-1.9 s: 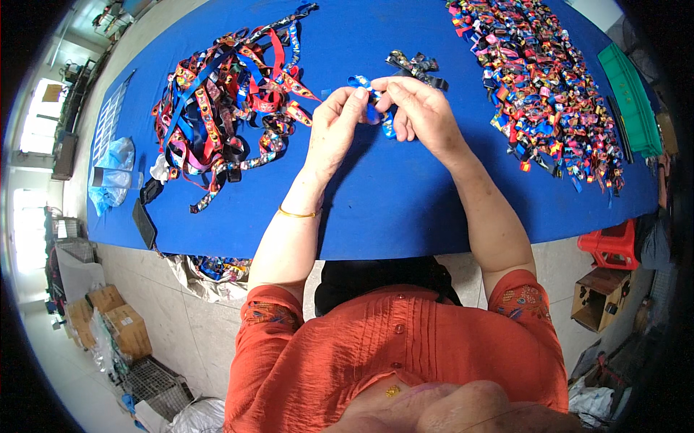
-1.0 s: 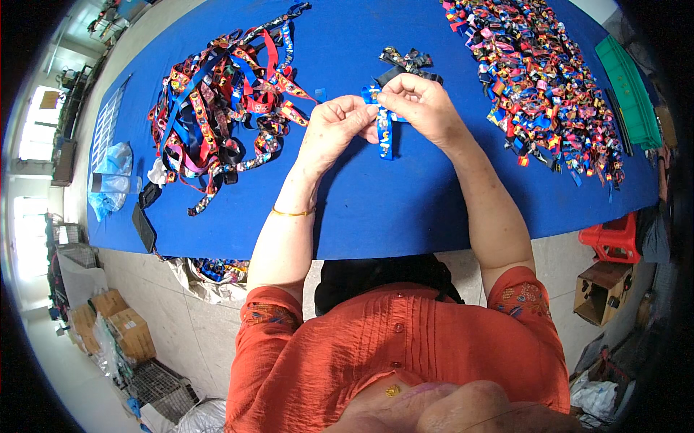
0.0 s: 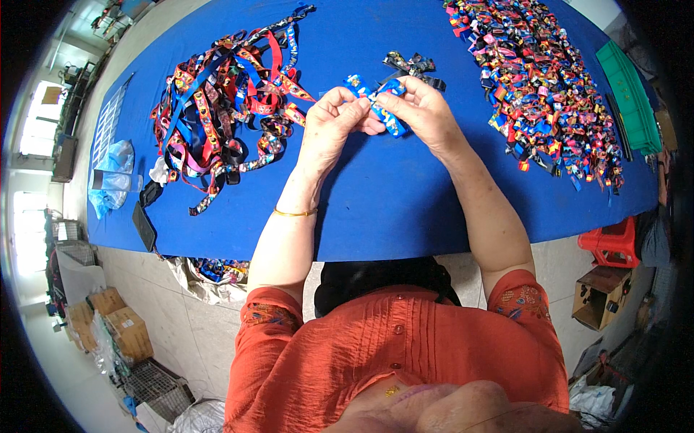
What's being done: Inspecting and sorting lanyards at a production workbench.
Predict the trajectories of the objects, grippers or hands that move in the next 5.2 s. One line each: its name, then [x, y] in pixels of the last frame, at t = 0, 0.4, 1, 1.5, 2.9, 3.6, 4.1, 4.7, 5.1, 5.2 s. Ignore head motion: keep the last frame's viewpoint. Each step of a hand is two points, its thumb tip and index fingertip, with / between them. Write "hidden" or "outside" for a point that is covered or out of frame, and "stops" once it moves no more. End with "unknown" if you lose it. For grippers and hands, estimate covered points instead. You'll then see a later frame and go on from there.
left hand: [365, 100]/[363, 104] [364, 102]/[363, 105] [366, 103]/[374, 102] [365, 104]/[367, 104] [359, 97]/[362, 103] [355, 89]/[361, 97] [355, 88]/[358, 102] [364, 97]/[361, 105] stops

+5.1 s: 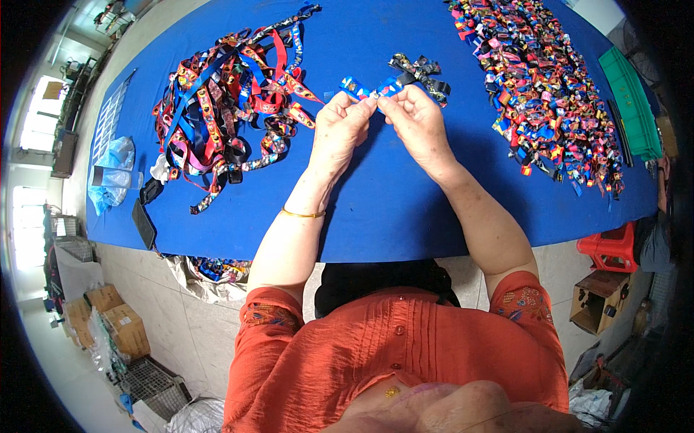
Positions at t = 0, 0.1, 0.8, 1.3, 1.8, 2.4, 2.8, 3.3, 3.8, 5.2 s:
blue printed lanyard bow: [372, 93] [372, 93] [381, 101] [388, 94] [388, 94] [380, 124] [375, 123] [384, 117] [385, 120] [383, 126]
left hand: [372, 100]/[369, 106] [372, 100]/[368, 108] [374, 105]/[375, 110] [376, 108]/[385, 104] [368, 102]/[379, 102] [348, 114]/[343, 129] [360, 116]/[355, 117] [373, 127]/[373, 126] [374, 130]/[374, 126] [381, 150]/[377, 132]
right hand: [381, 101]/[385, 105] [382, 101]/[386, 105] [392, 92]/[396, 98] [394, 91]/[396, 93] [397, 89]/[397, 93] [404, 102]/[411, 98] [387, 121]/[389, 123] [388, 129]/[388, 126] [389, 132]/[390, 128] [405, 134]/[400, 126]

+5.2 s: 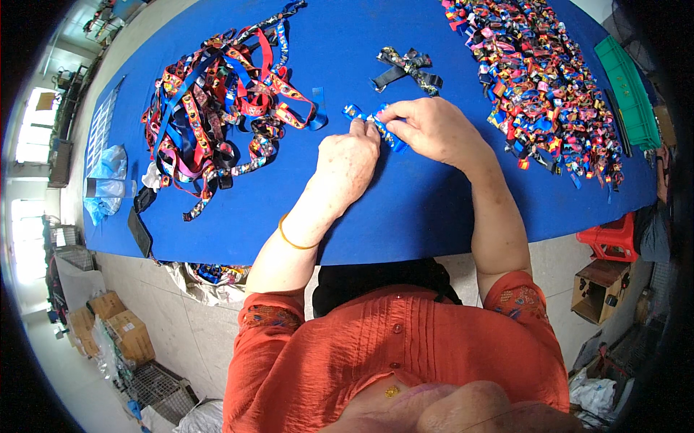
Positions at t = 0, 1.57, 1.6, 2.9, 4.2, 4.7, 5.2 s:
blue printed lanyard bow: [374, 122] [374, 121] [375, 121] [376, 123] [358, 111] [361, 110] [376, 100]
left hand: [373, 147]/[368, 128] [376, 147]/[370, 132] [376, 147]/[370, 132] [360, 141]/[367, 125] [334, 100]/[331, 88] [343, 115]/[338, 103] [357, 108]/[348, 84]
right hand: [397, 130]/[391, 122] [395, 117]/[393, 112] [395, 117]/[393, 112] [410, 148]/[414, 149] [385, 111]/[393, 113] [381, 113]/[387, 104] [395, 94]/[398, 88]

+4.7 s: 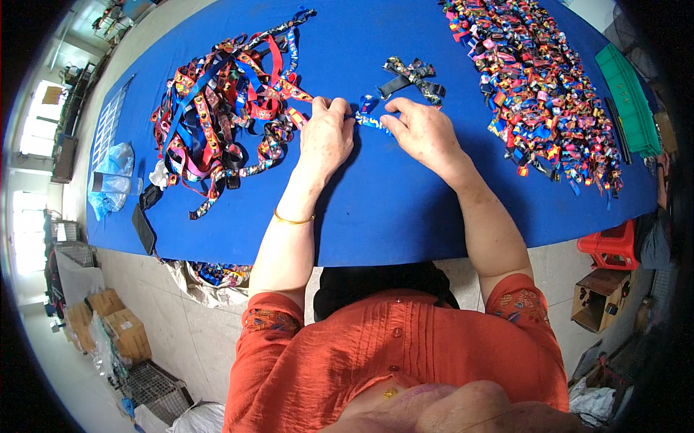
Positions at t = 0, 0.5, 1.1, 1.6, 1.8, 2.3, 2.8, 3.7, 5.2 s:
blue printed lanyard bow: [367, 117] [381, 108] [410, 81] [410, 82] [411, 83] [407, 82] [406, 84] [399, 80] [392, 108]
black printed lanyard bow bundle: [411, 77] [411, 77] [411, 77] [411, 77] [411, 77] [411, 77] [411, 77] [411, 77] [376, 68]
left hand: [350, 121]/[345, 110] [363, 115]/[355, 92] [364, 122]/[356, 97] [367, 124]/[360, 100] [367, 125]/[361, 100] [367, 126]/[361, 101] [370, 128]/[364, 110] unknown
right hand: [386, 120]/[391, 112] [400, 102]/[403, 96] [427, 73]/[430, 71] [425, 76]/[431, 69] [425, 77]/[428, 67] [422, 73]/[420, 65] [421, 76]/[418, 71] [411, 64]/[411, 61] [403, 86]/[399, 83]

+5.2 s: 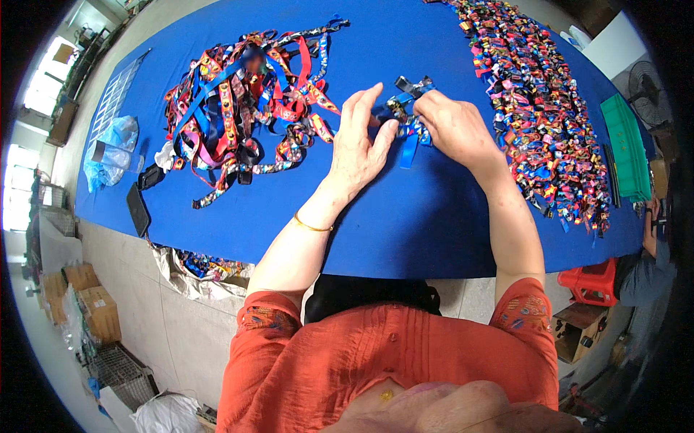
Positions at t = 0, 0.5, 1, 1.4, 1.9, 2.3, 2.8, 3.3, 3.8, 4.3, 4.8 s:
blue printed lanyard bow: [412, 132] [395, 144] [405, 144] [402, 141] [417, 117] [417, 101] [414, 100] [416, 95] [416, 99] [401, 105] [387, 130]
black printed lanyard bow bundle: [408, 93] [409, 91] [409, 91] [409, 91] [409, 91] [406, 90] [406, 88] [408, 84] [408, 86] [394, 90] [384, 120]
left hand: [391, 124]/[381, 90] [380, 118]/[379, 114] [399, 130]/[397, 126] [401, 144]/[395, 128] [401, 145]/[388, 113] [396, 144]/[385, 116] [398, 146]/[389, 119] [399, 148]/[393, 120] [398, 149]/[392, 123] [387, 127]/[358, 91] [402, 146]/[387, 97]
right hand: [426, 113]/[423, 110] [420, 138]/[418, 132] [423, 131]/[423, 124] [420, 136]/[420, 120] [426, 115]/[430, 110] [420, 97]/[424, 94] [422, 92]/[427, 89] [422, 82]/[423, 77] [426, 86]/[420, 81] [418, 103]/[416, 91] [412, 135]/[405, 121]

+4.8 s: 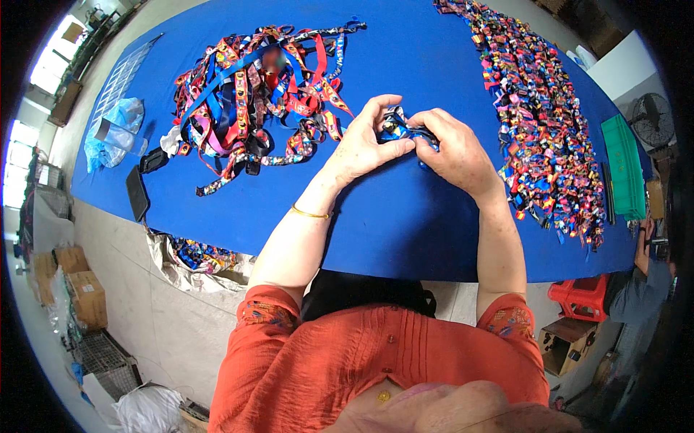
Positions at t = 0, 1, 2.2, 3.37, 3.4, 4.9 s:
blue printed lanyard bow: [399, 132] [415, 141] [410, 142] [435, 120] [435, 120] [405, 136]
black printed lanyard bow bundle: [399, 121] [420, 128] [418, 131] [443, 105] [443, 105] [413, 122]
left hand: [413, 149]/[401, 101] [410, 144]/[405, 110] [408, 140]/[398, 119] [402, 136]/[403, 131] [400, 132]/[400, 124] [408, 141]/[405, 128]
right hand: [423, 139]/[418, 125] [429, 144]/[432, 102] [416, 147]/[426, 108] [443, 120]/[463, 99] [444, 120]/[463, 99] [415, 137]/[428, 112]

